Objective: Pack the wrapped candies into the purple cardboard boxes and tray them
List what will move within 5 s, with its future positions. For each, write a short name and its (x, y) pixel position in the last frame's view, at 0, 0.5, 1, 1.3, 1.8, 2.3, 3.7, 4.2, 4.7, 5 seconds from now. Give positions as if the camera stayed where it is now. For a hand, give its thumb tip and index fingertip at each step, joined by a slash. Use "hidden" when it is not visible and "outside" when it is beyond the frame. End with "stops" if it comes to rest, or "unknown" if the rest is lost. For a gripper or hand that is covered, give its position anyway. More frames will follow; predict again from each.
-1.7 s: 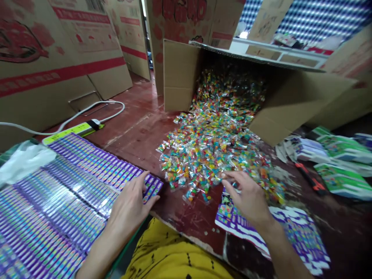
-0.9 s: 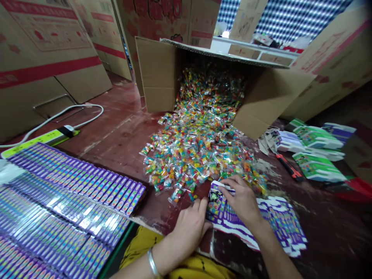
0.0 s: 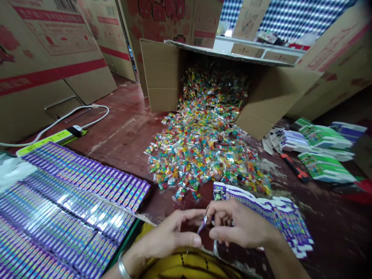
purple candy box: (203, 223) (189, 205) (189, 214) (189, 216) (186, 221) (188, 223) (186, 201) (186, 205) (189, 213) (187, 213)
left hand: (208, 245)/(218, 215) (192, 204)/(194, 202) (188, 212)/(187, 196) (189, 215)/(187, 204) (186, 216)/(181, 204) (187, 217)/(189, 203) (182, 212)/(185, 199) (184, 211)/(179, 190) (191, 216)/(184, 198) (186, 215)/(178, 197)
right hand: (211, 235)/(210, 230) (199, 206)/(200, 203) (195, 206)/(194, 194) (196, 202)/(194, 205) (189, 202)/(194, 202) (195, 206)/(195, 211) (199, 179)/(201, 187) (197, 196)/(191, 194) (196, 198)/(196, 198) (188, 197)/(193, 196)

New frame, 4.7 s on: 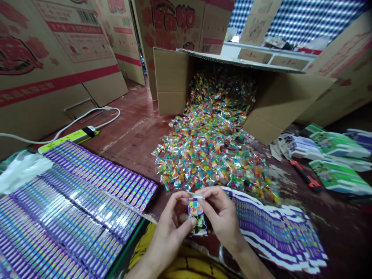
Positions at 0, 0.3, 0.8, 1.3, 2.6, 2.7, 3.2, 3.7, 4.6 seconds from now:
purple candy box: (196, 215) (194, 215) (193, 217) (169, 210) (154, 201) stops
purple candy box: hidden hidden hidden (223, 205) (227, 206) (229, 206) (224, 207) (203, 213) (199, 221)
left hand: (198, 218)/(191, 200) (193, 217)/(185, 199) (189, 220)/(189, 200) (151, 198)/(148, 180) (219, 228)/(222, 196) (219, 228)/(221, 196) (231, 226)/(225, 194) (208, 224)/(215, 222) (196, 221)/(197, 203)
right hand: (202, 201)/(203, 201) (196, 199)/(199, 198) (198, 205)/(199, 207) (168, 231)/(174, 192) (231, 189)/(229, 187) (232, 188)/(231, 189) (231, 202)/(225, 197) (215, 220)/(211, 212) (205, 207)/(200, 204)

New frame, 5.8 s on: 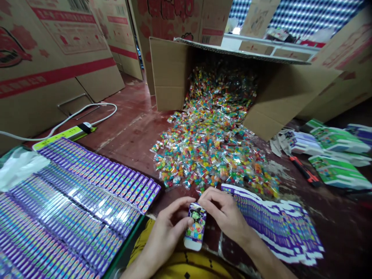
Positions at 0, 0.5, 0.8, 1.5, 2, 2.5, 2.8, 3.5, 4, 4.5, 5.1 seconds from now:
purple candy box: (195, 225) (188, 215) (168, 196) (193, 204) (195, 203) (199, 212) (199, 216) (192, 216) (163, 208) (154, 200) (155, 205)
wrapped candy: hidden hidden (202, 189) (211, 187) hidden hidden hidden hidden hidden hidden hidden
left hand: (192, 220)/(193, 203) (180, 208)/(173, 198) (171, 205)/(169, 189) (189, 215)/(190, 202) (192, 212)/(189, 193) (198, 216)/(194, 199) (198, 215)/(189, 200) (191, 213)/(188, 196) (140, 191)/(133, 175) (153, 201)/(150, 177) (216, 228)/(217, 192)
right hand: (199, 207)/(201, 211) (208, 196)/(209, 191) (203, 198)/(201, 186) (220, 185)/(219, 188) (209, 196)/(203, 193) (205, 203)/(205, 203) (202, 201)/(205, 201) (196, 244)/(195, 196) (162, 225)/(166, 185) (158, 222)/(167, 178) (234, 187)/(231, 186)

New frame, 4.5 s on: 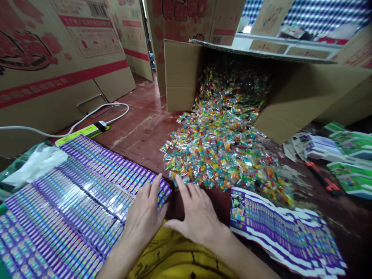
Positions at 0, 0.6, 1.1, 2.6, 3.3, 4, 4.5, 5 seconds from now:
purple candy box: (238, 208) (238, 208) (239, 208) (222, 233) (213, 208) (215, 223) (215, 225) (213, 228)
left hand: (163, 200)/(161, 176) (227, 231)/(227, 195) (234, 230)/(232, 194) (231, 260)/(238, 229) (212, 207)/(203, 191) (213, 218)/(210, 207) (211, 220)/(210, 209) (211, 217)/(212, 207)
right hand: (169, 220)/(178, 177) (246, 191)/(241, 189) (241, 188)/(239, 188) (234, 258)/(235, 254) (221, 206)/(219, 204) (222, 208)/(224, 210) (216, 207)/(220, 209) (220, 223)/(218, 215)

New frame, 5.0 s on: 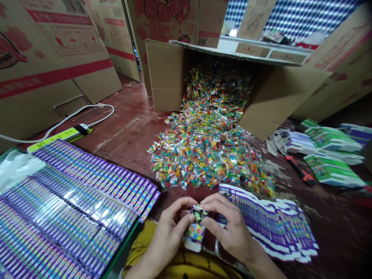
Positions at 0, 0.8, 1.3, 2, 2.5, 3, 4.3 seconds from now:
purple candy box: (196, 226) (191, 208) (199, 209) (196, 205) (197, 206) (200, 215) (198, 213)
left hand: (195, 215)/(196, 205) (188, 217)/(194, 209) (199, 218)/(199, 211) (194, 216)/(195, 208) (195, 213)/(192, 196) (200, 218)/(196, 203) (196, 209)/(188, 194)
right hand: (203, 220)/(201, 213) (212, 183)/(210, 181) (207, 185)/(209, 185) (208, 191)/(203, 192) (202, 200)/(198, 197) (205, 203)/(204, 205) (197, 236)/(199, 190)

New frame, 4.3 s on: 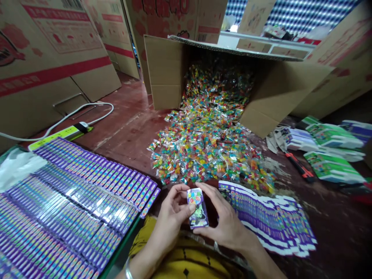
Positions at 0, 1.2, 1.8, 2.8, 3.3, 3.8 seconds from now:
purple candy box: (197, 208) (151, 205) (156, 202) stops
purple candy box: hidden (223, 200) (223, 200) (204, 212) (204, 211) (200, 214)
left hand: (195, 204)/(188, 190) (134, 216)/(135, 216) (216, 237)/(228, 225) (212, 207)/(215, 194) (204, 215)/(209, 189) (200, 225)/(212, 206)
right hand: (197, 231)/(199, 186) (138, 229)/(154, 177) (232, 182)/(228, 181) (211, 216)/(204, 208) (213, 196)/(214, 205) (216, 209)/(213, 189)

